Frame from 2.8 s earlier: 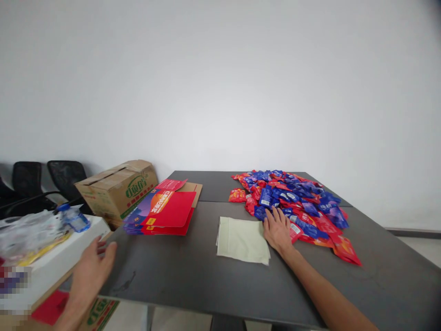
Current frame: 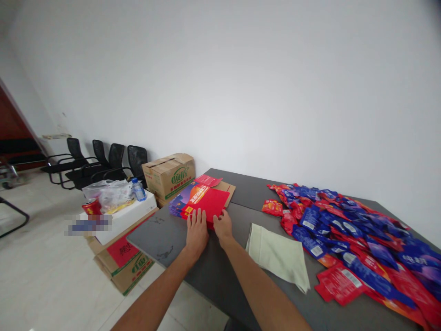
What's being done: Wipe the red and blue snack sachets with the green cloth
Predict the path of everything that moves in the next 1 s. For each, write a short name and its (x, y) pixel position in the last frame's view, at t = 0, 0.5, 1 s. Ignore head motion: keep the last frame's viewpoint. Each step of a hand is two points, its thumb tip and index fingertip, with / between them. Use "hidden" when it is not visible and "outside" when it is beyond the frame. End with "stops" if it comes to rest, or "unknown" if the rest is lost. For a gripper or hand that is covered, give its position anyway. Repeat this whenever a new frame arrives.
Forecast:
red printed cardboard gift box: (203, 199) (218, 204) (253, 204)
left hand: (203, 227)/(205, 212) (218, 227)/(221, 214) (237, 229)/(238, 221)
right hand: (216, 216)/(219, 209) (248, 216)/(245, 205) (290, 222)/(282, 213)

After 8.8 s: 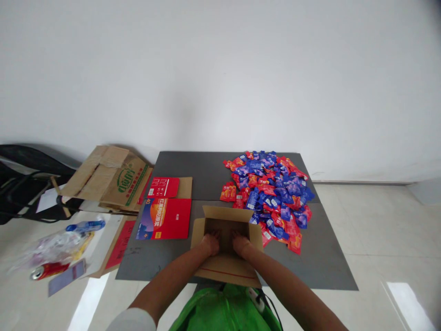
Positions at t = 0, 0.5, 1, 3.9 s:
left hand: (217, 250)/(222, 244) (215, 254)/(222, 239) (227, 253)/(221, 237) (205, 237)/(208, 212)
right hand: (232, 246)/(230, 240) (229, 251)/(229, 245) (230, 246)/(228, 239) (245, 236)/(245, 225)

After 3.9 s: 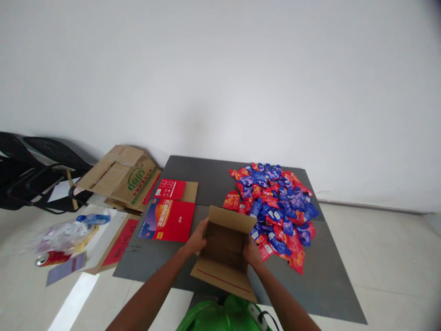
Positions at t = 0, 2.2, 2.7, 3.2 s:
red printed cardboard gift box: (225, 248) (207, 169) (207, 155) (207, 151)
left hand: (207, 240)/(212, 217) (207, 188)/(206, 187) unknown
right hand: (246, 245)/(246, 234) (229, 188)/(226, 190) (223, 180)/(225, 176) (220, 178)/(225, 171)

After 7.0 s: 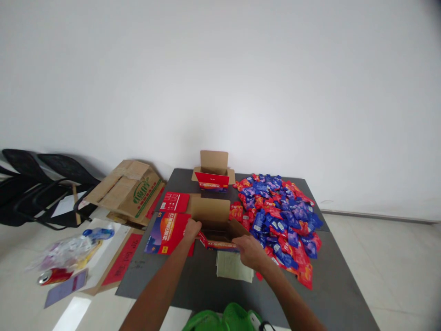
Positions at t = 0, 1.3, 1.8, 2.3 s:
red printed cardboard gift box: (217, 228) (221, 232) (221, 234) (221, 237)
right hand: (238, 249)/(232, 249) (246, 232)/(248, 233) unknown

